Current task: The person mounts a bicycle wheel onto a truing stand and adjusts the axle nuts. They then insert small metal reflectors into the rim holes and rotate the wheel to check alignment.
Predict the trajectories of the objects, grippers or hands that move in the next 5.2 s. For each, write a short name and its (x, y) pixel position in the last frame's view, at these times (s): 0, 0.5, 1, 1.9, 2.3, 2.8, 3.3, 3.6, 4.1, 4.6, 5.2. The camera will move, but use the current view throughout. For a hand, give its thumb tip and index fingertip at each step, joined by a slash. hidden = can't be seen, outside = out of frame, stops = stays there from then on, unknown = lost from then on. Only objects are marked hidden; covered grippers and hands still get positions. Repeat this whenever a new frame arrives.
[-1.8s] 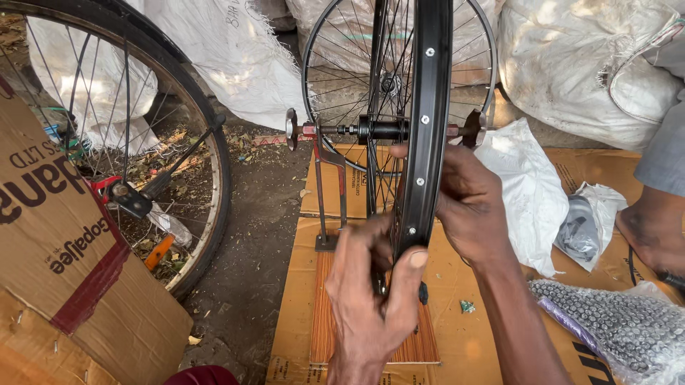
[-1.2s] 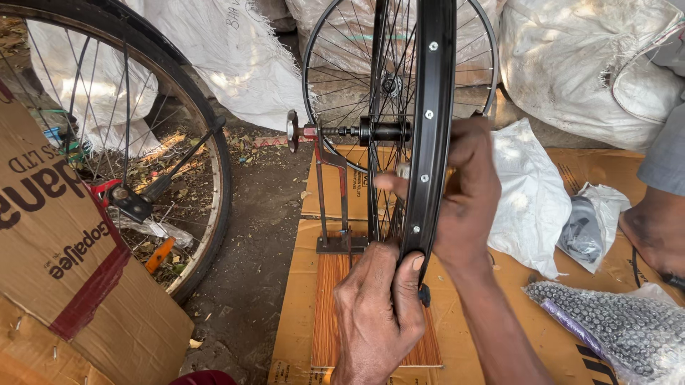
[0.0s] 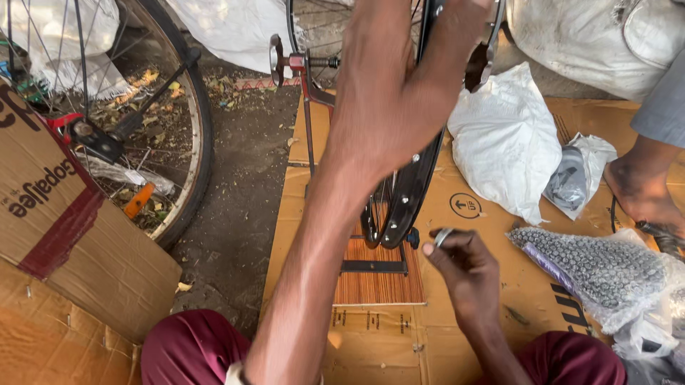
black spoked bicycle wheel without tire: (420, 102) (410, 110) (416, 114) (412, 115) (410, 116) (407, 115) (404, 114) (404, 115) (399, 113) (392, 112) (395, 108)
small round silver spoke wrench: (441, 237) (435, 299) (411, 310) (408, 309) (406, 309) (405, 309) (405, 308) (404, 309) (407, 308) (438, 293) (436, 262)
left hand: (473, 3)/outside (311, 195)/(344, 188) (374, 125)/(368, 92) (330, 205)/(352, 199) (380, 224)/(371, 200) (395, 231)/(381, 246) (381, 253)/(375, 243) (371, 212)/(375, 197) (380, 247)/(375, 240) (357, 267)/(369, 242) (368, 260)/(373, 237)
right hand: (430, 251)/(439, 248) (426, 310)/(435, 311) (403, 322)/(412, 322) (398, 320)/(408, 322) (398, 320)/(409, 323) (397, 320)/(409, 324) (396, 319)/(407, 322) (396, 319)/(407, 323) (399, 317)/(408, 320) (427, 304)/(441, 289) (424, 280)/(440, 253)

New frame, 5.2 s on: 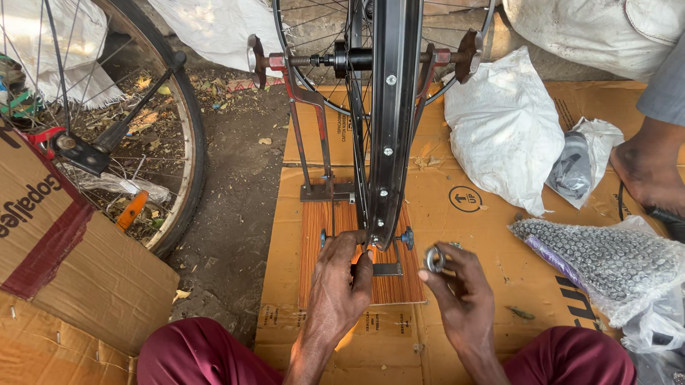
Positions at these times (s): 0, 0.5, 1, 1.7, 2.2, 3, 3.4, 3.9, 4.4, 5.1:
black spoked bicycle wheel without tire: (383, 102) (386, 98) (390, 75) (394, 77) (400, 79) (400, 72) (394, 72) (393, 55) (397, 63) (401, 65)
small round silver spoke wrench: (435, 259) (412, 214) (403, 167) (382, 58) (382, 42) (379, 66) (370, 79) hidden hidden (376, 76)
left hand: (363, 261)/(367, 237) (368, 255)/(375, 241) (387, 223)/(380, 205) (390, 196)/(378, 148) (351, 61)/(389, 43) (353, 42)/(402, 65) (386, 195)/(372, 162) (393, 129)/(361, 78) (395, 128)/(372, 64) (332, 61)/(403, 57)
right hand: (423, 278)/(439, 250) (403, 232)/(414, 198) (397, 131)/(405, 79) (429, 11)/(385, 32) (389, 63)/(407, 32) (414, 91)/(426, 73) (395, 106)/(405, 94) (411, 94)/(402, 65) (418, 69)/(392, 73) (381, 85)/(413, 62)

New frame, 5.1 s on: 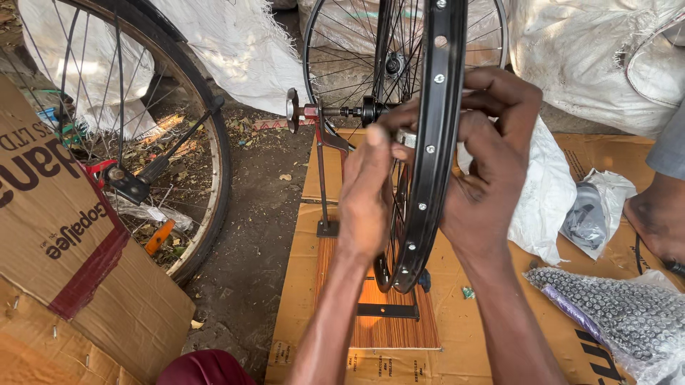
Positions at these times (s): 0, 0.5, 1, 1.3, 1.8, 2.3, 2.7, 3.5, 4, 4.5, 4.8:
black spoked bicycle wheel without tire: (424, 126) (425, 123) (417, 126) (422, 123) (424, 131) (426, 135) (425, 140) (419, 129) (423, 127) (425, 133) (425, 132)
small round silver spoke wrench: (406, 139) (433, 140) (461, 142) (402, 146) (405, 155) (407, 155) (409, 155) (405, 143) stops
left hand: (371, 129)/(428, 122) (398, 130)/(410, 131) (407, 227)/(404, 197) (426, 171)/(399, 122) (383, 172)/(405, 134) (396, 129)/(435, 137) (386, 139)/(429, 142) (401, 257)/(398, 238) (426, 162)/(407, 122) (425, 160)/(394, 118) (379, 130)/(419, 127)
right hand: (409, 147)/(439, 130) (398, 169)/(428, 119) (437, 169)/(462, 122) (429, 152)/(410, 135) (407, 159)/(428, 139) (418, 176)/(424, 133) (410, 186)/(432, 145) (408, 161)/(422, 150) (419, 146)/(413, 142) (400, 154)/(429, 117) (415, 166)/(429, 130)

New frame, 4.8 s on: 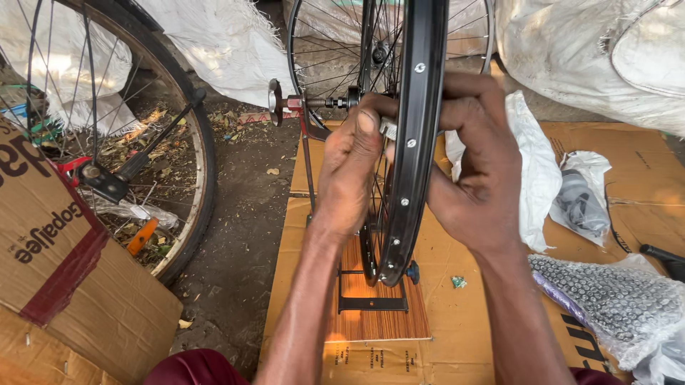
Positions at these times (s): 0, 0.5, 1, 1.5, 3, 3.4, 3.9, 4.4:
small round silver spoke wrench: (390, 129) (384, 142) (390, 139) hidden (385, 132) (392, 114) (434, 163) (418, 148)
left hand: (362, 119)/(403, 116) (351, 121)/(402, 133) (351, 163)/(349, 130) (398, 223)/(397, 205) (327, 106)/(398, 121) (370, 105)/(406, 132) (395, 225)/(387, 203) (407, 170)/(394, 159)
right hand: (399, 155)/(412, 118) (366, 157)/(420, 145) (395, 161)/(388, 121) (392, 105)/(410, 97) (364, 146)/(427, 125) (397, 156)/(421, 146) (428, 153)/(428, 129) (429, 145)/(428, 133)

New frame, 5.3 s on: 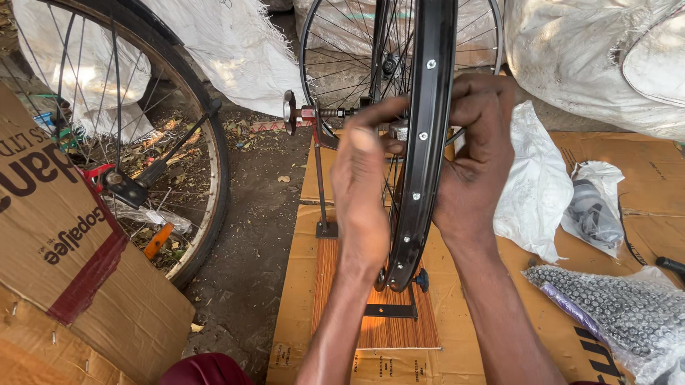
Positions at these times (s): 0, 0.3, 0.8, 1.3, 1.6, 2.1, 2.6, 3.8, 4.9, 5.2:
black spoked bicycle wheel without tire: (420, 128) (419, 125) (412, 135) (402, 155) (385, 155) (394, 159) (412, 156) (402, 184) (415, 184) (397, 191)
small round silver spoke wrench: (399, 130) (402, 124) (442, 255) (461, 317) (455, 348) (437, 343) (438, 339) (439, 338) (441, 340) (435, 373)
left hand: (367, 137)/(396, 114) (379, 112)/(417, 125) (380, 84)/(380, 57) (384, 277)/(389, 248) (326, 255)/(345, 249) (352, 177)/(352, 135) (364, 242)/(382, 214) (278, 331)/(263, 291) (450, 104)/(442, 107) (323, 257)/(336, 232)
right hand: (388, 134)/(432, 125) (420, 147)/(432, 133) (416, 172)/(424, 160) (456, 331)/(463, 329) (451, 361)/(457, 359) (433, 351)/(438, 352) (436, 347)/(442, 346) (435, 349)/(443, 343) (436, 351)/(445, 345) (435, 382)/(435, 379)

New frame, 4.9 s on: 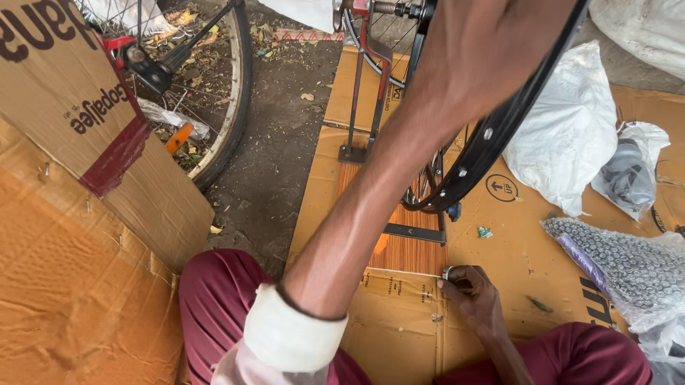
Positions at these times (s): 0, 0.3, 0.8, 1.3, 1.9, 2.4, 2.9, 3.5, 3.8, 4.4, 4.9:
black spoked bicycle wheel without tire: (482, 96) (471, 94) (471, 94) (471, 94) (471, 94) (471, 94) (483, 82) (500, 25) stops
small round silver spoke wrench: (447, 274) (437, 301) (466, 274) (424, 290) (362, 287) (381, 307) (381, 298) (382, 295) (381, 296) (649, 64) hidden
left hand: outside (361, 168)/(373, 148) (271, 227)/(288, 218) (275, 225)/(299, 221) (276, 223)/(302, 223) (308, 213)/(314, 202) (570, 3)/outside (344, 157)/(361, 151) (436, 95)/(429, 53) outside outside
right hand: (441, 283)/(450, 279) (436, 308)/(436, 306) (455, 289)/(460, 284) (418, 298)/(419, 300) (359, 304)/(365, 295) (375, 321)/(383, 313) (378, 310)/(385, 307) (378, 303)/(387, 303) (383, 298)/(389, 299) (590, 82)/(622, 65) outside/(547, 17)

